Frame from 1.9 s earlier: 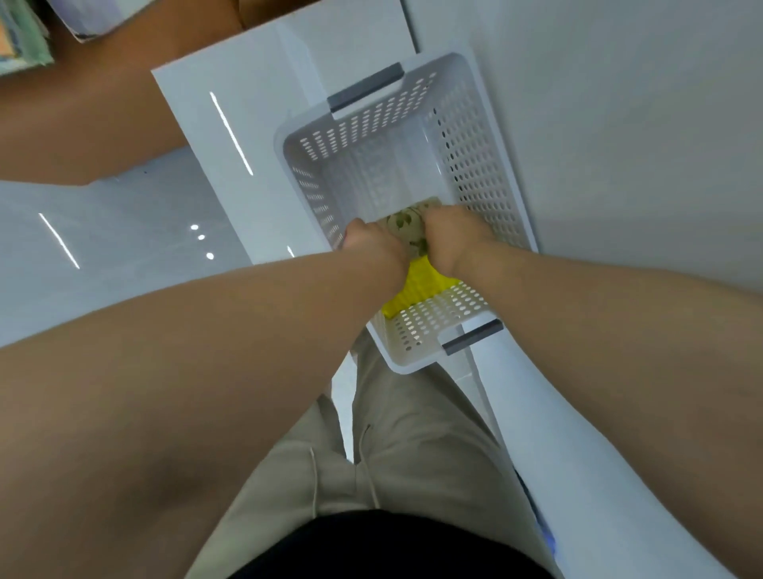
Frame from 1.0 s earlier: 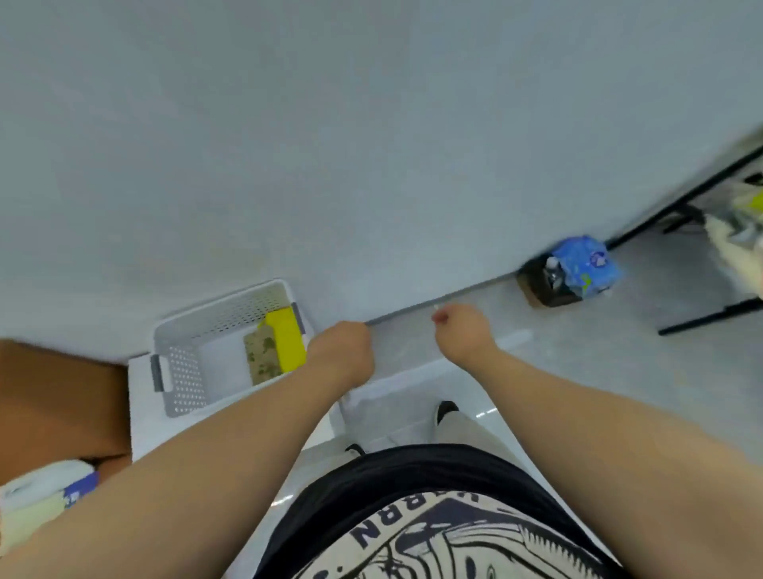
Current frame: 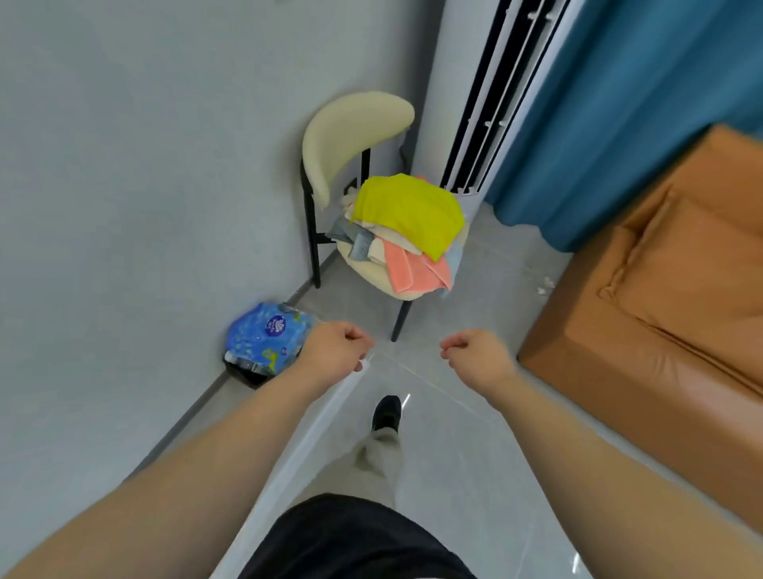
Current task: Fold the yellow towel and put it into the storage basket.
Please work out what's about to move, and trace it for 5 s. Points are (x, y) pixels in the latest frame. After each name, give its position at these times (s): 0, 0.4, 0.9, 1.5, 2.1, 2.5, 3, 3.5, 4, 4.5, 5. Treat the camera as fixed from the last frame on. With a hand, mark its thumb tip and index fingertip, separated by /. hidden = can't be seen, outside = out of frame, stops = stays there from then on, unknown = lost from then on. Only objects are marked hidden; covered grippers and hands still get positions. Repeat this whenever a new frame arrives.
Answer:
yellow towel: (409, 212) (409, 212) (409, 212) (403, 218) (426, 190) (452, 175) (478, 209) (477, 281) (442, 328) (428, 352) (416, 328)
left hand: (370, 339)/(369, 347) (453, 209)/(452, 215) (460, 189)/(464, 191) (462, 227)/(450, 223) (472, 204)/(473, 203) (516, 194)/(507, 185) (538, 232)/(535, 243) (519, 254)/(511, 268) (466, 310)/(463, 319) (439, 318)/(438, 324) (450, 327)/(445, 326)
right hand: (454, 351)/(438, 347) (504, 207)/(495, 212) (491, 174)/(485, 181) (456, 208)/(453, 205) (492, 174)/(477, 168) (538, 129)/(528, 135) (579, 116)/(576, 133) (530, 197)/(542, 199) (471, 295)/(462, 296) (439, 323)/(430, 325) (430, 285)/(433, 286)

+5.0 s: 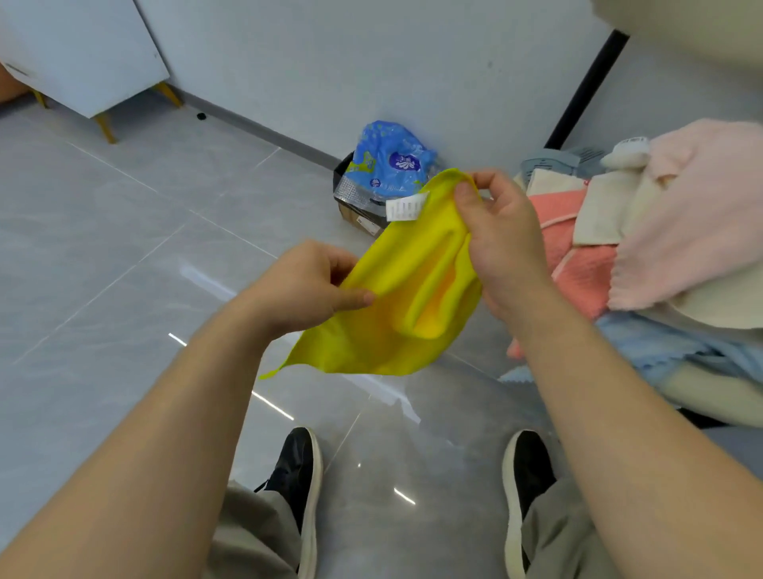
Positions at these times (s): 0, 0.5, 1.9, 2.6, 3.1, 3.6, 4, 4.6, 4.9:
yellow towel: (399, 293) (476, 274) (394, 319) (401, 314) (382, 305) (356, 280) (374, 283) (374, 291) (370, 290)
left hand: (372, 295)/(375, 284) (341, 263)/(341, 267) (368, 225)/(364, 241) (403, 225)/(398, 240) (381, 239)/(391, 240) (300, 203)/(307, 204) (300, 204)/(309, 209) (309, 211)/(315, 218) (319, 210)/(322, 219)
right hand: (457, 182)/(454, 189) (663, 178)/(656, 176) (420, 238)/(423, 244) (425, 256)/(393, 240) (398, 277)/(404, 269) (407, 298)/(425, 299) (427, 256)/(428, 259) (430, 254)/(432, 250) (436, 259)/(432, 258)

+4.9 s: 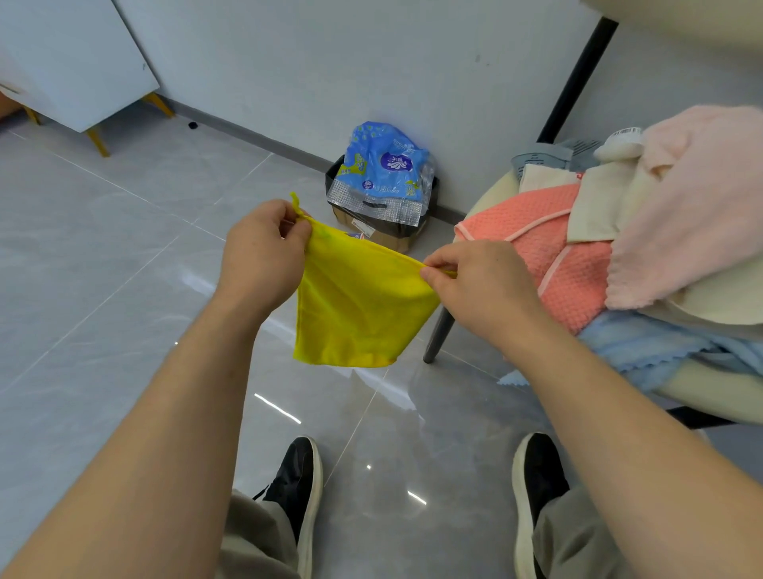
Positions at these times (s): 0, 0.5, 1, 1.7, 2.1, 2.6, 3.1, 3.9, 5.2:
yellow towel: (358, 298) (349, 293) (356, 297) (400, 317) (411, 288) (440, 294) (426, 279) (426, 263) (384, 255)
left hand: (301, 218)/(305, 227) (306, 213)/(308, 226) (320, 217)/(320, 227) (388, 297)/(379, 267) (389, 294)/(384, 269) (380, 308)/(380, 278) (316, 265)/(304, 264) (310, 232)/(302, 211) (244, 203)/(246, 207)
right hand: (425, 263)/(421, 262) (422, 274)/(427, 272) (436, 293)/(433, 284) (413, 240)/(414, 239) (506, 184)/(500, 185) (516, 189)/(511, 188) (564, 183)/(560, 181) (579, 190)/(576, 188) (492, 196)/(483, 211)

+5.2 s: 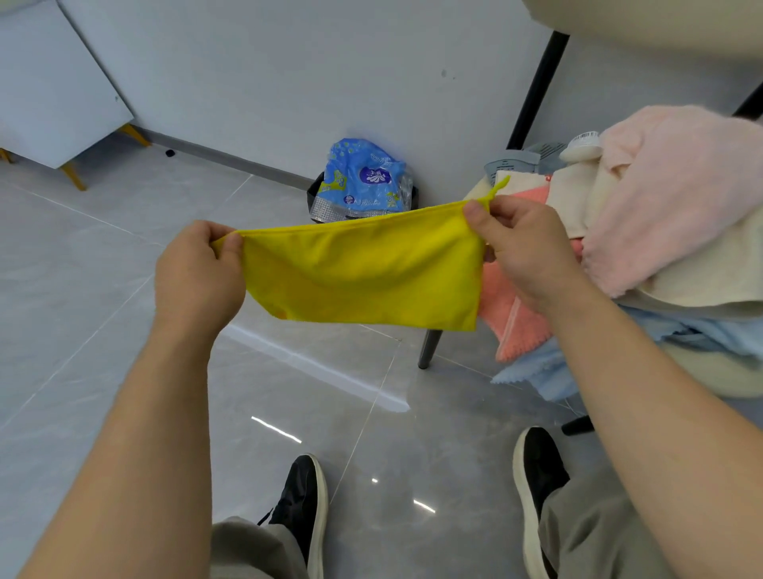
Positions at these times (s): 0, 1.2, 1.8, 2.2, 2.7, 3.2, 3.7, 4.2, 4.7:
yellow towel: (370, 269) (333, 307) (368, 340) (380, 355) (397, 294) (411, 294) (414, 295) (396, 296) (390, 301)
left hand: (230, 230)/(233, 233) (233, 279)/(239, 287) (356, 286)/(343, 285) (371, 286)/(356, 275) (325, 304)/(336, 282) (346, 315)/(351, 296) (349, 315)/(359, 302) (320, 305)/(321, 314) (348, 314)/(324, 281)
right hand: (467, 206)/(459, 219) (422, 251)/(424, 264) (383, 272)/(371, 257) (369, 289)/(378, 298) (439, 226)/(449, 248) (453, 224)/(459, 246) (449, 225)/(457, 246) (432, 229)/(435, 238) (410, 245)/(410, 248)

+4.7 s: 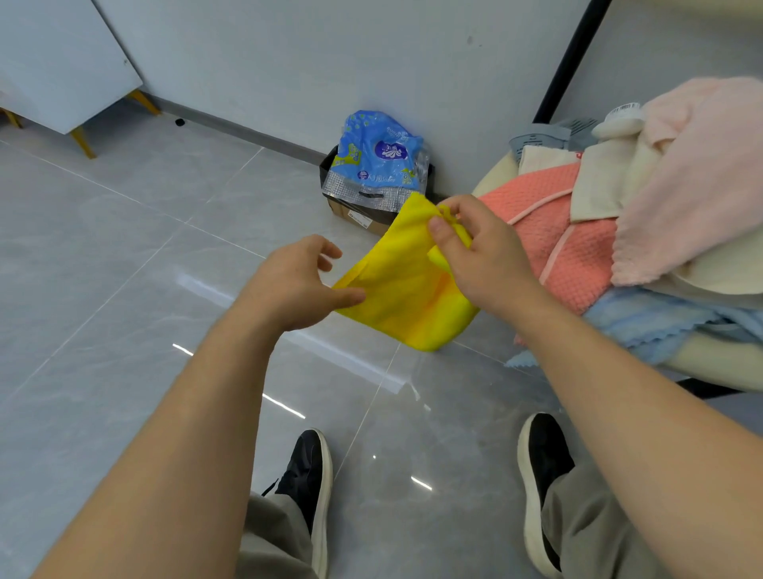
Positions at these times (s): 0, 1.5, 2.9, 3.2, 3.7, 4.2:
yellow towel: (409, 277) (389, 298) (372, 311) (379, 311) (382, 322) (339, 300)
left hand: (365, 289)/(340, 255) (326, 243)/(316, 249) (374, 250)/(367, 246) (382, 249)/(385, 253) (405, 273)/(392, 263) (321, 239)/(320, 238)
right hand: (433, 219)/(433, 223) (452, 213)/(445, 218) (411, 279)/(384, 260) (386, 269)/(390, 260) (396, 276)/(412, 272) (398, 302)/(401, 294)

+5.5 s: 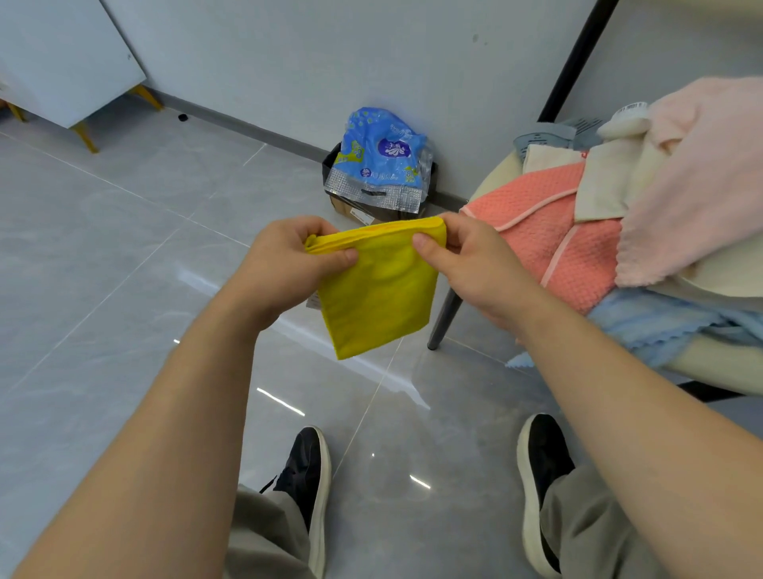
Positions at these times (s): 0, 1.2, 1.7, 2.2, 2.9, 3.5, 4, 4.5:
yellow towel: (378, 284) (374, 262) (384, 260) (396, 253) (394, 318) (386, 291) (398, 238) (389, 255)
left hand: (356, 253)/(344, 254) (340, 215)/(351, 222) (338, 237)/(346, 233) (345, 243)/(359, 228) (386, 293)/(400, 290) (357, 250)/(365, 252) (339, 230)/(360, 203) (326, 247)/(352, 234)
right hand: (413, 239)/(412, 242) (424, 249)/(402, 259) (456, 210)/(450, 221) (472, 192)/(465, 209) (430, 238)/(417, 268) (410, 257)/(398, 260) (444, 226)/(417, 201) (452, 243)/(434, 213)

